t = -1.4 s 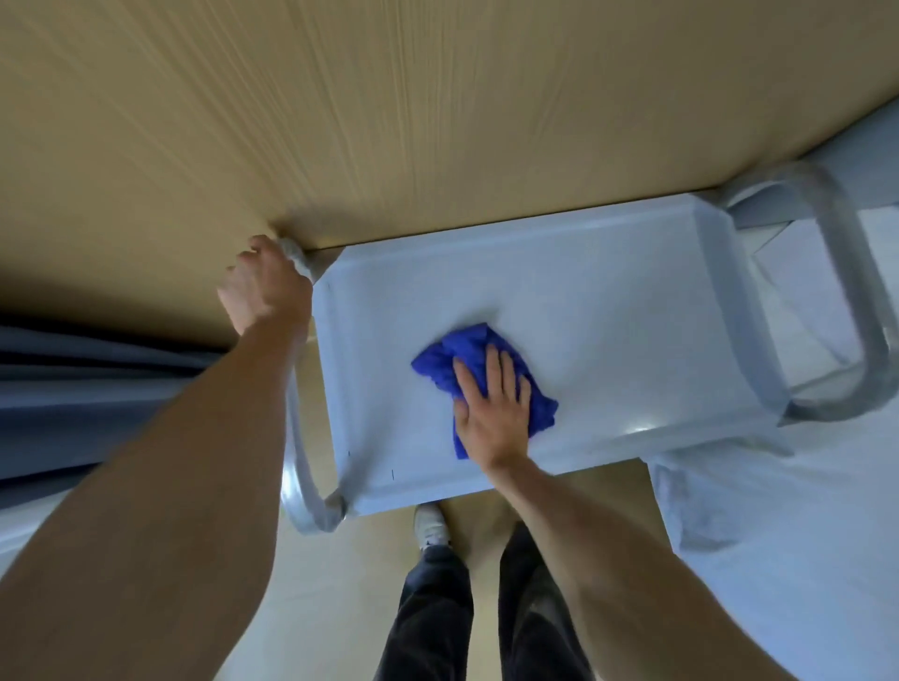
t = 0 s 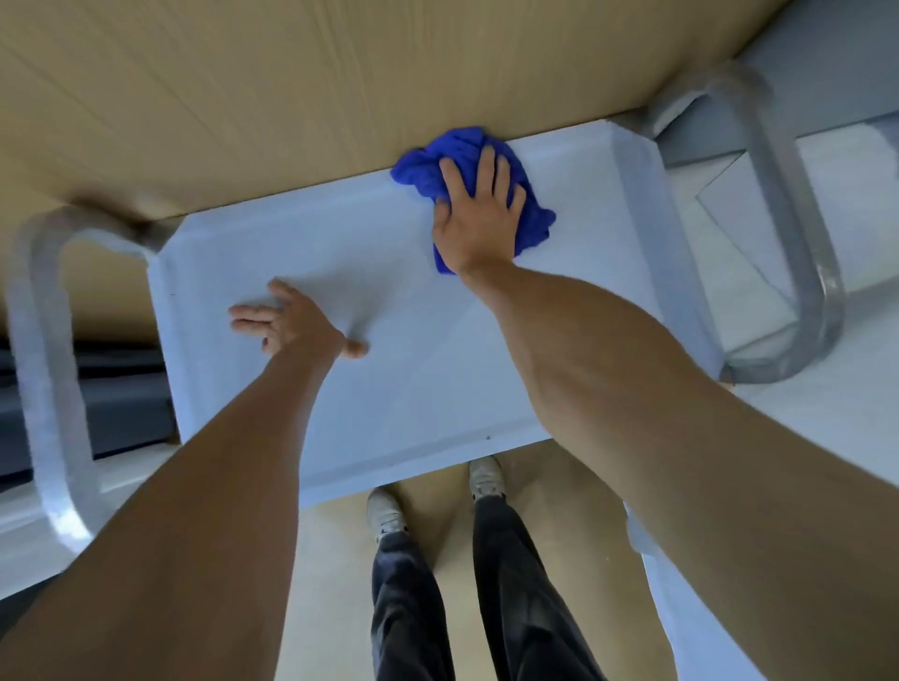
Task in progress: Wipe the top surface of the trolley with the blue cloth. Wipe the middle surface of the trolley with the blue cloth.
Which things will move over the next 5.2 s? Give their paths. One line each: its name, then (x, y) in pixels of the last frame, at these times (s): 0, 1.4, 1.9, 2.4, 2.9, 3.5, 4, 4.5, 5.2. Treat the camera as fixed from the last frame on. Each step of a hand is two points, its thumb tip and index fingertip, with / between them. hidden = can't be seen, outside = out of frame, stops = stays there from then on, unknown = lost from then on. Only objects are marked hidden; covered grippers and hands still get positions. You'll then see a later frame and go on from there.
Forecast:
blue cloth: (471, 190) (474, 554) (483, 474) (508, 494) (712, 448) (573, 438) (695, 403) (537, 443) (680, 410)
left hand: (364, 345)/(268, 282) (458, 550)/(468, 562) (477, 468)/(486, 474) (498, 486)/(503, 491) (524, 468)/(522, 462) (501, 487)/(496, 502) (457, 471)/(459, 474) (453, 480)/(461, 484) (454, 484)/(458, 469)
right hand: (449, 202)/(455, 170) (483, 537)/(467, 535) unknown

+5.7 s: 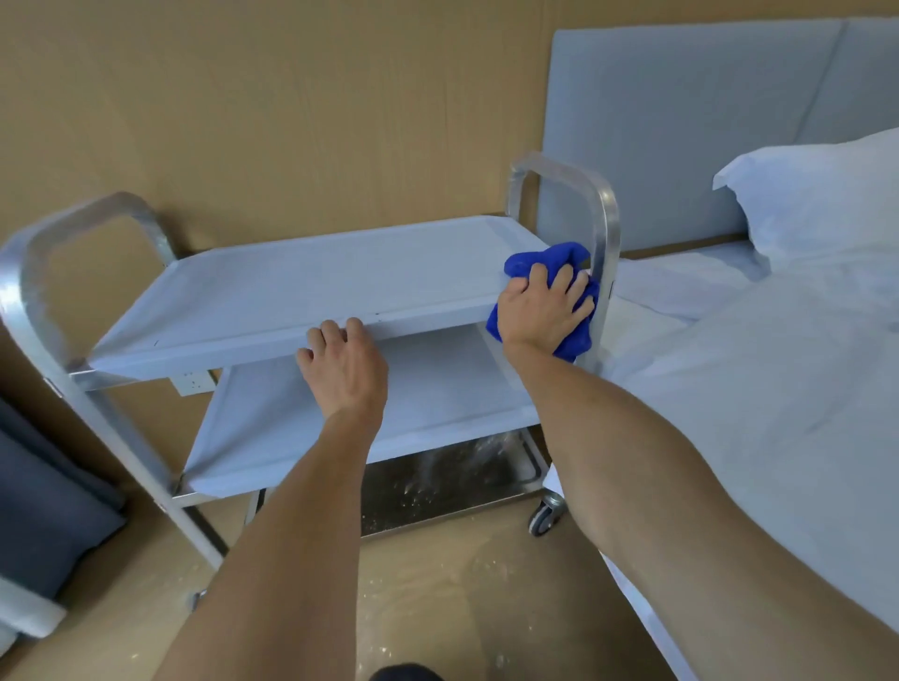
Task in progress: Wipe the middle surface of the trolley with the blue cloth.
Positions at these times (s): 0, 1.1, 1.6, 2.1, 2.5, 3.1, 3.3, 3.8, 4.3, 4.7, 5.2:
blue cloth: (548, 292) (401, 321) (126, 357) (350, 319) (563, 284) (309, 323) (255, 323) (124, 336) (205, 334) (381, 309) (568, 291)
left hand: (352, 348)/(352, 341) (81, 342)/(4, 284) (12, 353)/(35, 358) (184, 345)/(170, 304) (242, 363)/(231, 343) (47, 378)/outside (23, 370)/(58, 383) (17, 374)/(58, 374) (56, 377)/(37, 392) (251, 333)/(235, 294) (283, 338)/(273, 289)
right hand: (529, 286)/(533, 286) (371, 306)/(381, 310) (78, 384)/(81, 342) (339, 343)/(346, 309) (544, 282)/(558, 269) (270, 326)/(287, 320) (206, 322)/(219, 326) (67, 348)/(63, 335) (188, 383)/(166, 325) (354, 329)/(370, 296) (553, 298)/(581, 308)

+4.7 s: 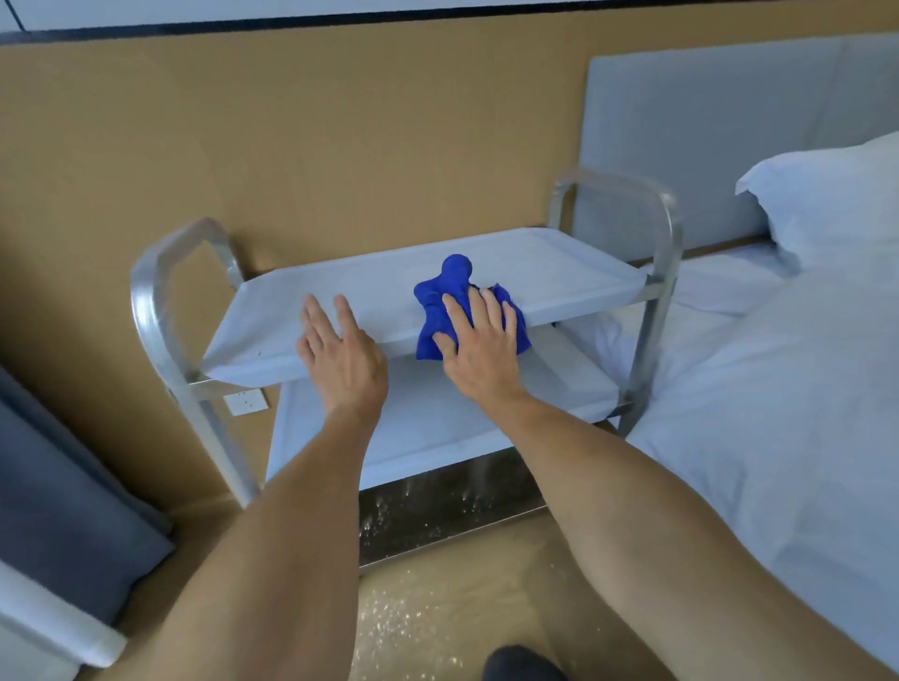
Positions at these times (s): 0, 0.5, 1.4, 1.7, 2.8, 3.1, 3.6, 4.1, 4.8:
blue cloth: (468, 312) (638, 288) (230, 423) (332, 447) (482, 419) (363, 448) (351, 459) (528, 412) (585, 391)
left hand: (353, 339)/(336, 304) (381, 343)/(370, 298) (103, 492)/(66, 465) (154, 480)/(114, 472) (238, 469)/(232, 479) (233, 468)/(229, 482) (243, 471)/(234, 481) (290, 500)/(280, 493) (437, 437)/(437, 443)
right hand: (445, 331)/(454, 301) (626, 294)/(650, 303) (260, 404)/(242, 414) (319, 430)/(334, 440) (455, 421)/(471, 404) (334, 462)/(340, 436) (328, 482)/(334, 452) (505, 418)/(518, 402) (569, 392)/(581, 379)

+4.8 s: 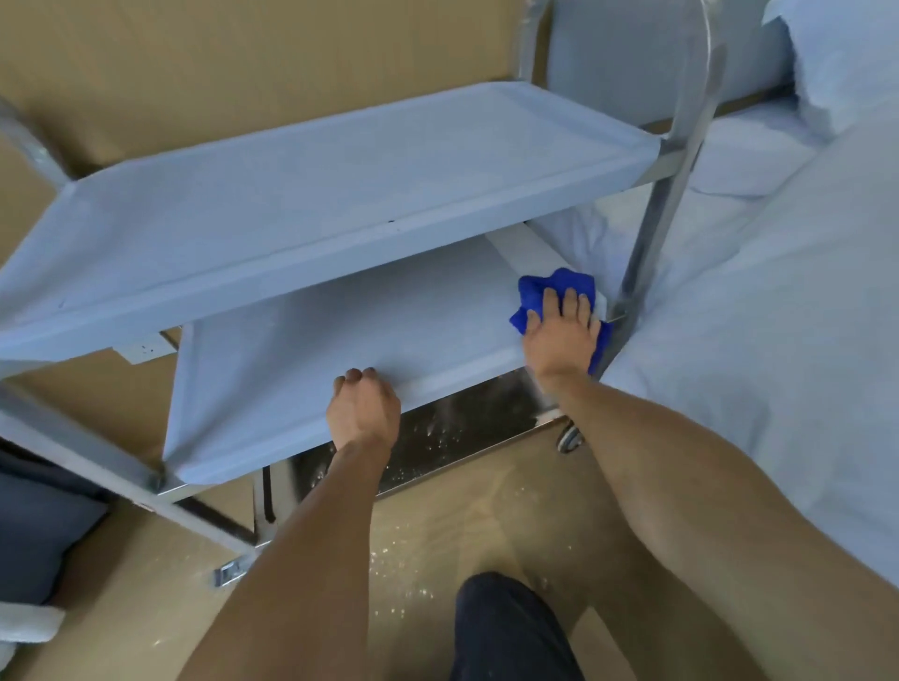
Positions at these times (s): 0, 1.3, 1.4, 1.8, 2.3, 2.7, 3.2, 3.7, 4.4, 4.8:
blue cloth: (560, 310) (554, 345) (504, 367) (516, 358) (241, 463) (401, 398) (230, 450) (274, 398) (205, 419) (204, 440)
left hand: (371, 387)/(374, 392) (354, 412)/(353, 406) (351, 423)/(355, 408) (212, 499)/(134, 500) (136, 507)/(118, 496) (141, 500)/(121, 480) (105, 481)/(102, 486) (103, 469)/(112, 481) (107, 470)/(114, 482) (121, 487)/(112, 496)
right hand: (540, 313)/(556, 294) (528, 352)/(558, 350) (472, 377)/(507, 369) (490, 375)/(528, 355) (202, 509)/(223, 448) (400, 440)/(398, 390) (218, 484)/(202, 438) (276, 385)/(284, 353) (161, 442)/(172, 410) (156, 465)/(167, 427)

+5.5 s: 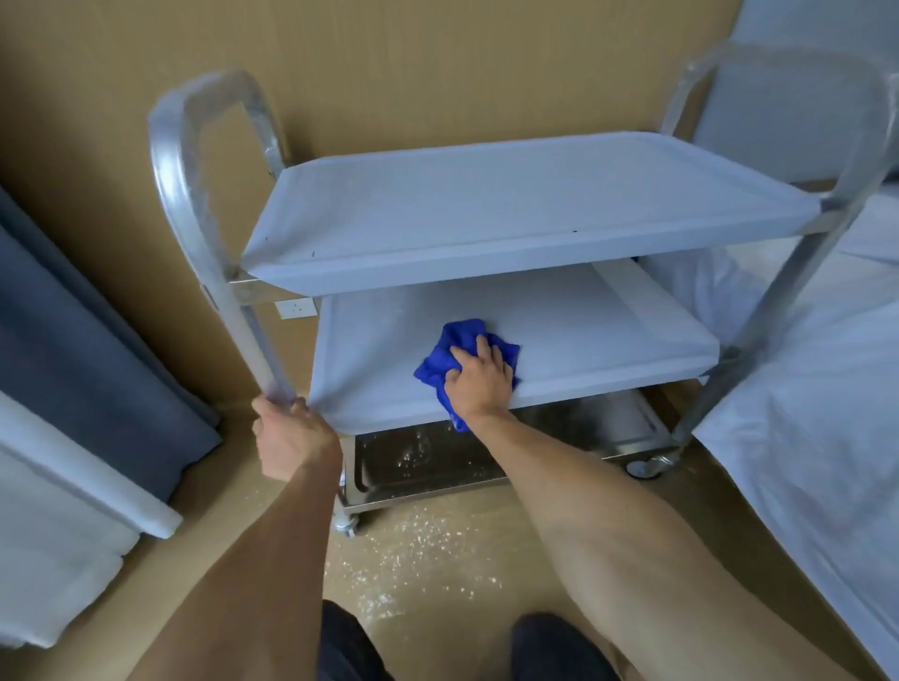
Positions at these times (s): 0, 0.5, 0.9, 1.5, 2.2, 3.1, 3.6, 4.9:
blue cloth: (466, 365) (541, 355) (647, 332) (532, 311) (646, 308) (685, 322) (622, 327) (537, 322)
left hand: (290, 406)/(274, 413) (494, 387)/(482, 376) (505, 362)/(478, 361) (496, 356)/(482, 359) (475, 347)/(470, 354) (470, 360)/(457, 358) (472, 361)/(458, 357) (462, 360)/(461, 351)
right hand: (456, 369)/(454, 349) (525, 352)/(529, 333) (631, 330)/(637, 317) (501, 326)/(515, 308) (612, 306)/(641, 296) (656, 320)/(682, 307) (593, 331)/(611, 318) (537, 323)/(534, 308)

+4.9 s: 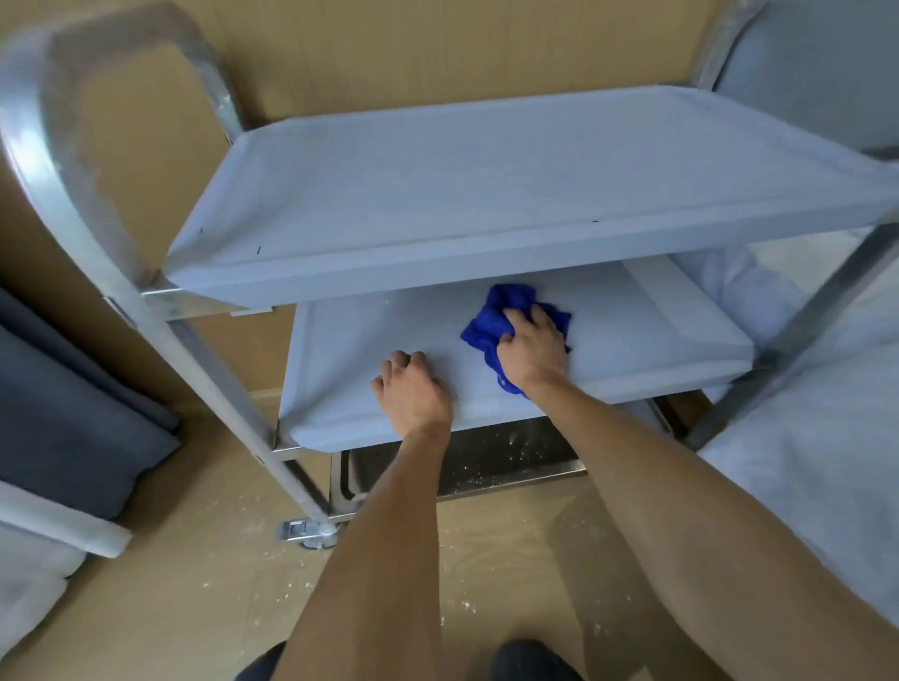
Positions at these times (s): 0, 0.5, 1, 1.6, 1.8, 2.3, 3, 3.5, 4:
blue cloth: (515, 330) (560, 343) (376, 321) (318, 391) (317, 385) (312, 319) (319, 386) (298, 331) (572, 339)
left hand: (421, 381)/(422, 368) (233, 414)/(214, 428) (230, 391)/(219, 413) (232, 383)/(215, 411) (215, 360)/(219, 386) (224, 367)/(216, 401) (227, 375)/(226, 401) (225, 374)/(220, 401) (233, 378)/(232, 404)
right hand: (515, 332)/(512, 312) (537, 350)/(560, 324) (359, 331)/(370, 311) (290, 420)/(302, 383) (285, 411)/(299, 380) (295, 326)/(307, 312) (283, 415)/(298, 389) (285, 351)/(294, 343) (549, 343)/(566, 340)

